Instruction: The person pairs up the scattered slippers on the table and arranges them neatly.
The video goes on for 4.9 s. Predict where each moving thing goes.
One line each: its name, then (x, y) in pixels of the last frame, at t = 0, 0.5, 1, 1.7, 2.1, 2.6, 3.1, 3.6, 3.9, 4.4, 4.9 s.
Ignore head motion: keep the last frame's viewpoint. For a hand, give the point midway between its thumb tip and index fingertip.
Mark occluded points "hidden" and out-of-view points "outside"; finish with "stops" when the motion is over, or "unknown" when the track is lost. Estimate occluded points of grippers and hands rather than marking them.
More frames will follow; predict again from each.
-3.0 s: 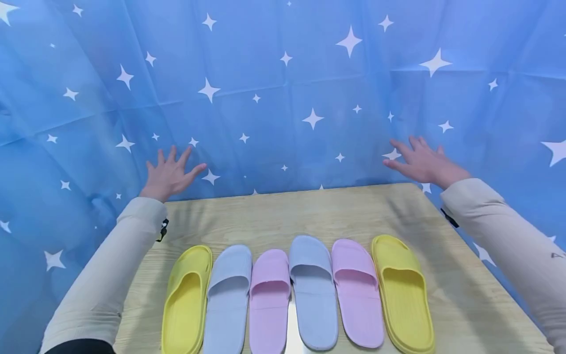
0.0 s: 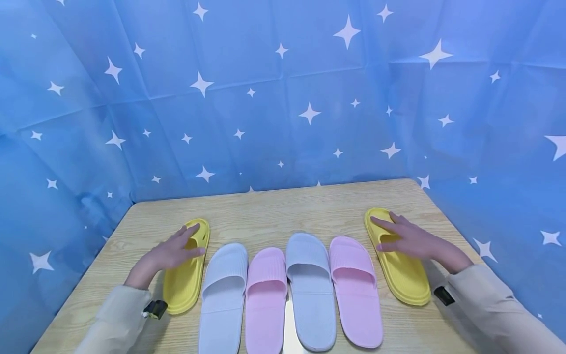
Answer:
yellow slipper: (186, 265) (190, 254) (193, 246) (197, 235) (199, 231) (199, 227) (200, 227) (200, 226) (202, 224) stops
yellow slipper: (397, 256) hidden hidden (385, 227) (382, 222) (381, 218) (380, 218) (380, 217) (379, 215) stops
left hand: (208, 238) (212, 228) (214, 221) (215, 212) (213, 210) (214, 207) (212, 213) (212, 217) stops

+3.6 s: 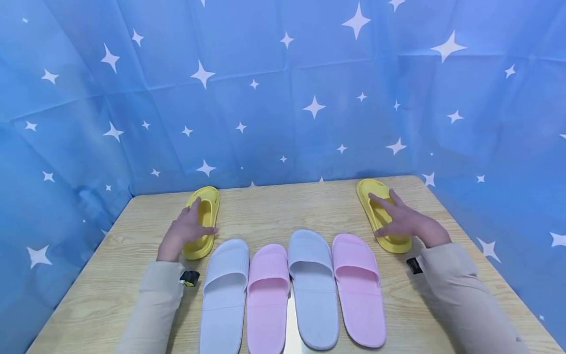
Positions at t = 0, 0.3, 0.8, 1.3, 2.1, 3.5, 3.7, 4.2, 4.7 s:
yellow slipper: (201, 222) (203, 220) (204, 219) (205, 219) (214, 216) (225, 214) (230, 214) (243, 214) (248, 214)
left hand: (213, 213) (215, 211) (214, 213) (215, 214) (222, 209) (233, 202) (239, 202) (253, 202) (260, 203)

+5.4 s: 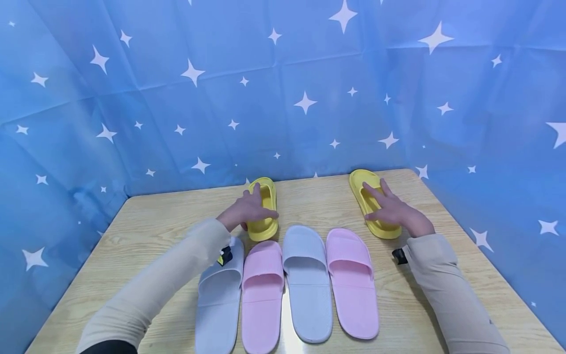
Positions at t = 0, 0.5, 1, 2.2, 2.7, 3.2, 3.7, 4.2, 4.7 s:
yellow slipper: (263, 209) (278, 207) (295, 204) (338, 200) (352, 200) (361, 201) stops
yellow slipper: (376, 204) (376, 204) (376, 204) (381, 202) (390, 201) stops
left hand: (274, 199) (291, 196) (309, 192) (354, 190) (369, 190) (376, 193) (367, 193) (343, 183) (291, 202)

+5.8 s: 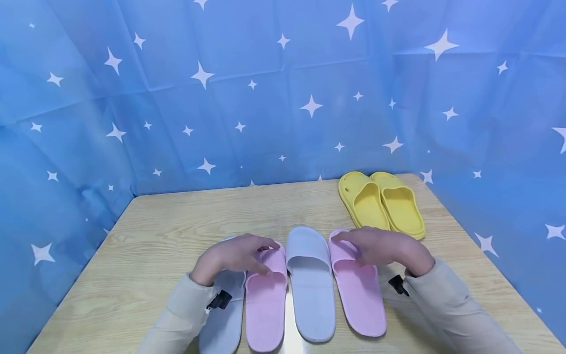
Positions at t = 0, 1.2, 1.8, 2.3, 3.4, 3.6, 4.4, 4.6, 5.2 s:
pink slipper: (266, 293) (264, 274) (264, 268) (262, 272) (263, 253) (262, 249) (262, 240) (261, 239) (266, 232)
pink slipper: (358, 282) (354, 266) (354, 265) (353, 265) (348, 257) (345, 253) (341, 244) (340, 241) (337, 232)
left hand: (283, 262) (280, 245) (276, 261) (281, 299) (278, 283) (277, 278) (276, 267) (276, 265) (277, 255)
right hand: (349, 255) (348, 239) (349, 262) (356, 299) (353, 279) (349, 275) (348, 264) (346, 262) (343, 253)

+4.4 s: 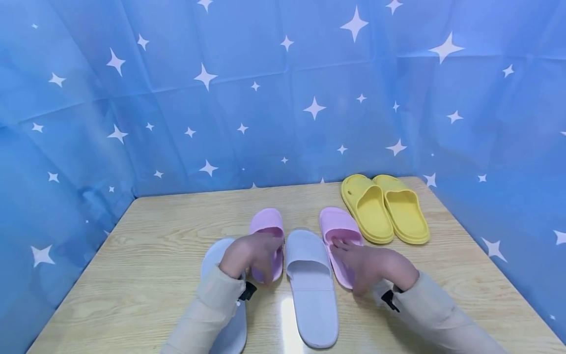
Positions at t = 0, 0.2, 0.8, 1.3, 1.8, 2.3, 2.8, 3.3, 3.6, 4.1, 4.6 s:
pink slipper: (267, 245) (267, 244) (269, 236) (271, 232) (271, 231) (271, 229) (270, 229) (270, 225) (271, 222) (275, 216) (276, 212)
pink slipper: (344, 248) (342, 244) (340, 235) (338, 231) (339, 230) (339, 230) (338, 230) (338, 229) (336, 225) (335, 221) (331, 214)
left hand: (279, 271) (278, 269) (279, 258) (285, 255) (288, 251) (290, 253) (290, 251) (289, 249) (288, 247) (293, 239) (295, 235)
right hand: (352, 268) (349, 266) (346, 257) (345, 251) (344, 250) (344, 250) (344, 250) (343, 248) (341, 245) (341, 241) (333, 240)

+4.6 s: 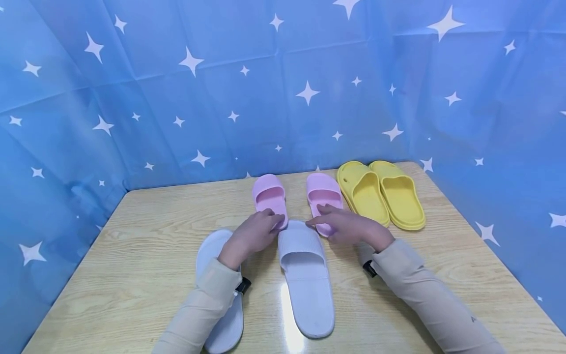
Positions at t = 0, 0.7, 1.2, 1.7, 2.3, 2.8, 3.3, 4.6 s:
pink slipper: (270, 204) (270, 203) (277, 204) (288, 204) stops
light blue slipper: (307, 278) (307, 278) (307, 278) (307, 278) (307, 278) (307, 278) (307, 278) (300, 309)
left hand: (290, 226) (288, 231) (292, 235) (303, 235) (306, 235) (305, 237) (295, 232) (234, 253)
right hand: (328, 230) (327, 228) (326, 222) (327, 223) (327, 223) (327, 224) (322, 228) (298, 278)

